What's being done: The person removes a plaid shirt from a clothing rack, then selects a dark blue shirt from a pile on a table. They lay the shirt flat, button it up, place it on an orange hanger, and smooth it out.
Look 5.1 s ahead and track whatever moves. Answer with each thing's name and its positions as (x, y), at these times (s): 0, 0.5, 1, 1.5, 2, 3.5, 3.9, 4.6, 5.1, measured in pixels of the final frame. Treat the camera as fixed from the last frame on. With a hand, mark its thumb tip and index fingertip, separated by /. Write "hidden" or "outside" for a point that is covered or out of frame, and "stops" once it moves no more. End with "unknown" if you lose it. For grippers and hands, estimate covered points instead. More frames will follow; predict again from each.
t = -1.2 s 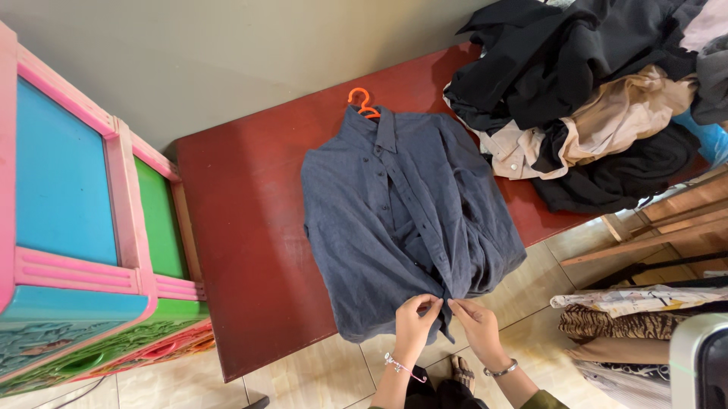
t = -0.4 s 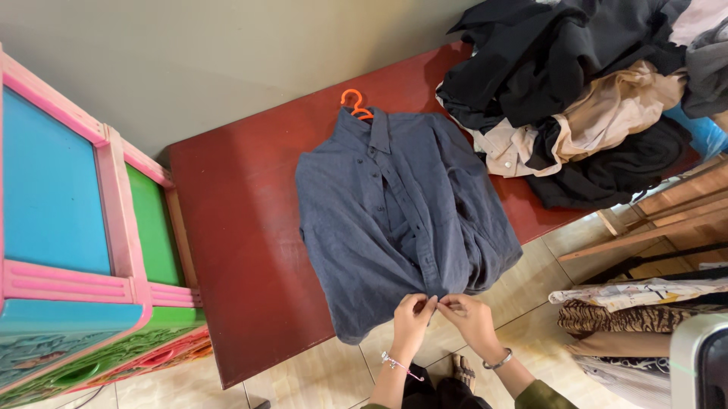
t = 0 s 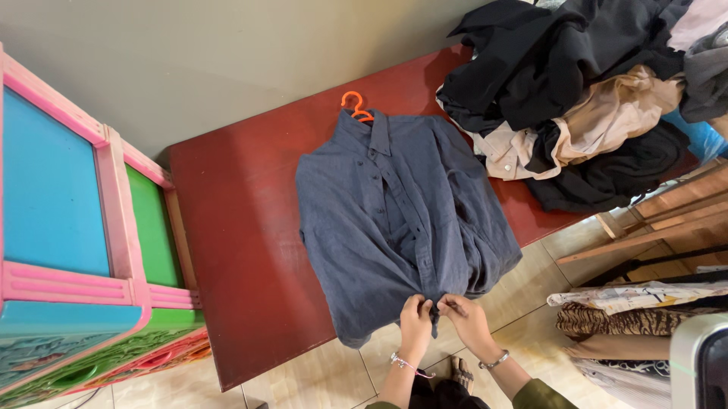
left hand: (428, 300)/(425, 302) (426, 300)/(421, 300) (409, 270)/(404, 271) (417, 270)/(414, 271) (415, 270)/(410, 271) (419, 268)/(414, 269) (418, 269)/(413, 273) (335, 295)/(332, 293) (317, 309)/(312, 311)
right hand: (441, 307)/(440, 307) (431, 282)/(439, 276) (426, 270)/(433, 266) (426, 270)/(428, 268) (432, 267)/(426, 270) (427, 268)/(426, 264) (428, 268)/(425, 267) (484, 246)/(498, 244) (511, 250)/(523, 252)

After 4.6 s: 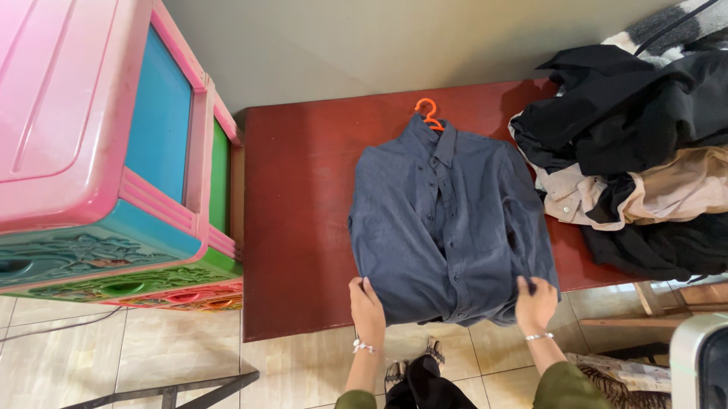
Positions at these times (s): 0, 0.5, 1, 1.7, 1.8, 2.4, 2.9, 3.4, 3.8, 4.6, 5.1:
dark blue button-up shirt on an orange hanger: (449, 224) (443, 239) (446, 233) (445, 229) (445, 227) (442, 224) (441, 223) (441, 225) stops
left hand: (366, 281)/(363, 280) (346, 290)/(339, 292) (389, 290)/(386, 275) (426, 262)/(421, 257) (426, 260)/(420, 256) (437, 254)/(431, 253) (436, 253)/(433, 250) (434, 255)/(430, 253) (435, 255)/(433, 255) (433, 260)/(427, 255) (398, 275)/(382, 261)
right hand: (520, 276)/(534, 277) (548, 286)/(559, 291) (495, 281)/(509, 269) (432, 264)/(449, 261) (433, 265)/(446, 262) (448, 262)/(445, 260) (448, 264)/(442, 260) (450, 255)/(441, 258) (443, 258)/(442, 259) (440, 260)/(436, 263) (443, 264)/(445, 247)

